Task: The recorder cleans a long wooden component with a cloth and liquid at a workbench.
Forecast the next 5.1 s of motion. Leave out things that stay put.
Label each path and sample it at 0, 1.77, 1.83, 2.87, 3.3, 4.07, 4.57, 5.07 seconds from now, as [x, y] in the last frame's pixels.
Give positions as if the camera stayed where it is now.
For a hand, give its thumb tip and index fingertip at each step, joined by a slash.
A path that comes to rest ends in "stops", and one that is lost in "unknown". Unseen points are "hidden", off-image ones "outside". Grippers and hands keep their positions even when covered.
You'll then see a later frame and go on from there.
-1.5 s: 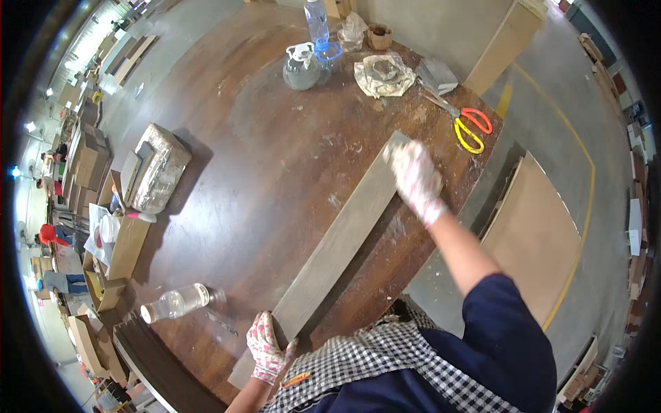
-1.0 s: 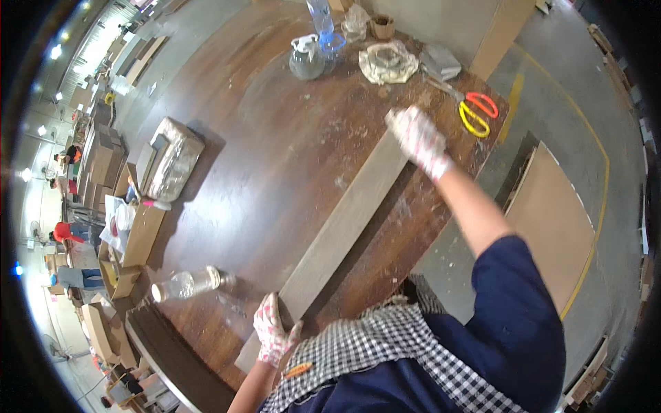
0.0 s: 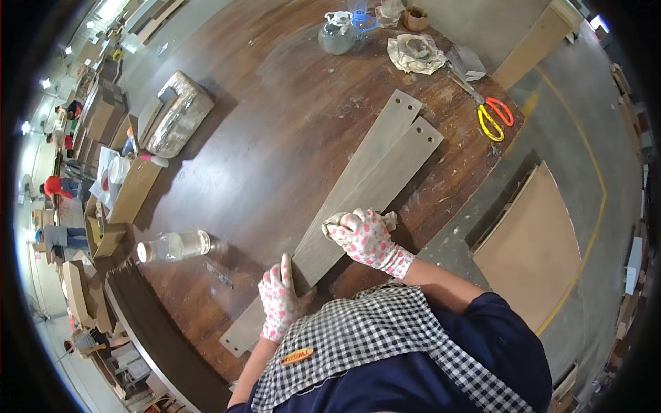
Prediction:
long gray wooden plank with holes: [346, 225] [324, 231] [331, 225] [333, 223] [329, 228] [309, 265] [286, 284] [280, 289]
crumpled white wiping cloth: [339, 224] [349, 168] [381, 126] [388, 129] [379, 136] [366, 149] [303, 236] [274, 287]
left hand: [312, 291]/[284, 255] [314, 290]/[280, 261] [316, 289]/[283, 258] [315, 289]/[284, 258] [317, 284]/[285, 254] [290, 340]/[240, 324] [270, 336]/[235, 323] [267, 339]/[222, 325]
right hand: [345, 222]/[343, 215] [346, 169]/[351, 172] [378, 129]/[381, 132] [385, 136]/[389, 139] [389, 125]/[394, 128] [361, 160]/[366, 154] [302, 241]/[304, 238] [282, 296]/[276, 294]

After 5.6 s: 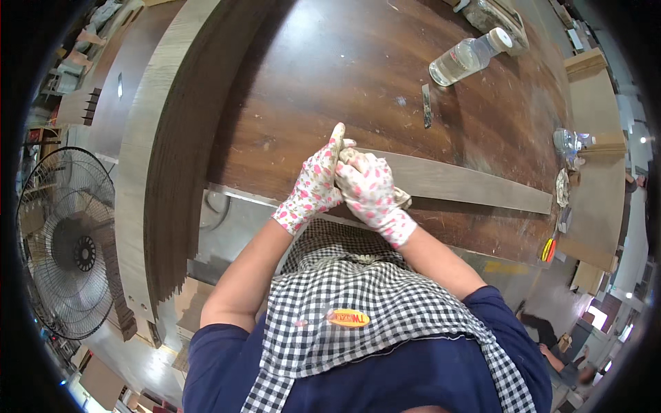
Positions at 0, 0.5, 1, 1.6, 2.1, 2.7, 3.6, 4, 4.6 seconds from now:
long gray wooden plank with holes: [465, 186] [466, 184] [476, 187] [475, 187] [475, 189] [484, 190] [436, 176] stops
crumpled white wiping cloth: [353, 160] [396, 165] [517, 187] [504, 175] [536, 191] [553, 199] stops
left hand: [359, 190]/[341, 124] [356, 196]/[351, 131] [348, 195]/[351, 134] [401, 200]/[419, 147] [387, 201]/[407, 148] [408, 198]/[422, 154] [228, 24]/[221, 2] outside [196, 1]/[188, 5]
right hand: [345, 185]/[341, 172] [383, 185]/[381, 178] [499, 185]/[495, 188] [497, 176]/[490, 175] [533, 191]/[531, 190] [548, 189]/[548, 187] [474, 141]/[471, 133] [414, 77]/[407, 67] outside

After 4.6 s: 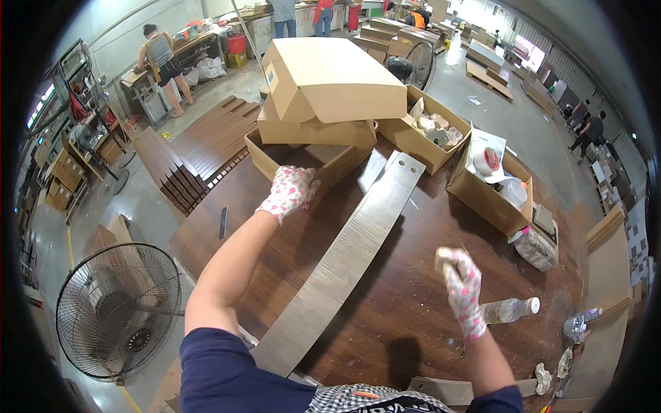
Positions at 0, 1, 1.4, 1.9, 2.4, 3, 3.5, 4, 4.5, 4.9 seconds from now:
closed flat cardboard box: [333, 80] [346, 94] [423, 82] [434, 112] [430, 107] stops
closed flat cardboard box: [313, 129] [330, 101] [330, 101] [330, 101] [344, 102] [315, 114] stops
open brown cardboard box: [308, 163] [292, 187] stops
left hand: [317, 182]/[308, 178] [290, 100]/[296, 104] [373, 80]/[373, 79] [380, 121]/[374, 105] [274, 126]/[253, 114] [255, 127]/[228, 105] unknown
right hand: [447, 264]/[442, 253] [403, 93]/[400, 92] [476, 100]/[471, 99] [483, 144]/[485, 139] [372, 128]/[378, 121] [392, 160]/[387, 156] unknown

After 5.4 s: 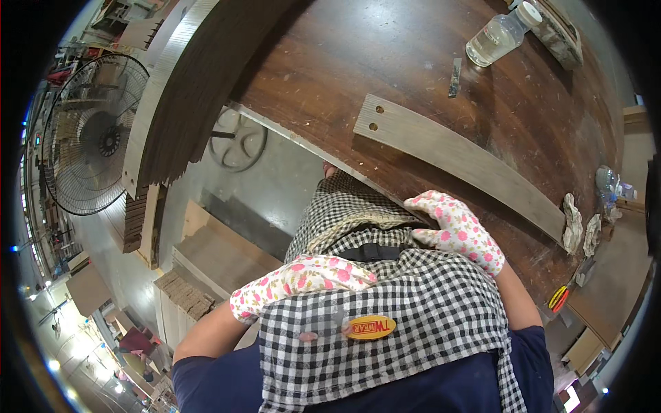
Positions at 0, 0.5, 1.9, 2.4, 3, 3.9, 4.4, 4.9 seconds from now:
left hand: [337, 271]/[355, 266] [352, 256]/[370, 259] [400, 244]/[399, 223] [409, 238]/[419, 221] [413, 246]/[417, 229] [419, 255]/[419, 229] [411, 251]/[414, 226] [408, 251]/[415, 224]
right hand: [415, 234]/[409, 208] [428, 263]/[416, 250] [429, 259]/[420, 236] [429, 243]/[426, 222] [432, 248]/[428, 236] [422, 260]/[423, 228] [426, 253]/[424, 232] [423, 252]/[423, 231]

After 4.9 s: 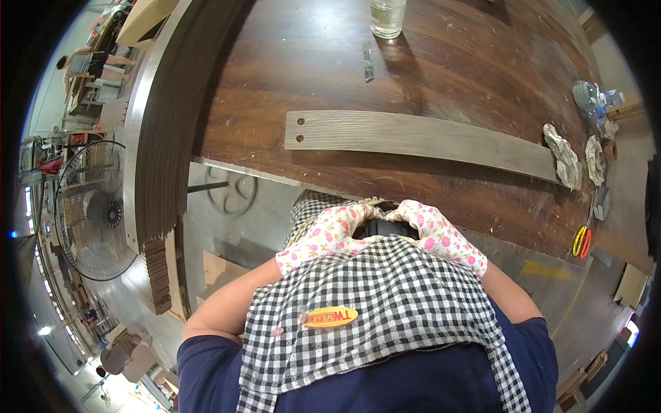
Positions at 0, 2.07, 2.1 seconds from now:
left hand: [375, 243]/[378, 216] [264, 281]/[267, 276] [262, 278]/[266, 273]
right hand: [392, 241]/[388, 220] [442, 243]/[436, 238] [442, 242]/[436, 237]

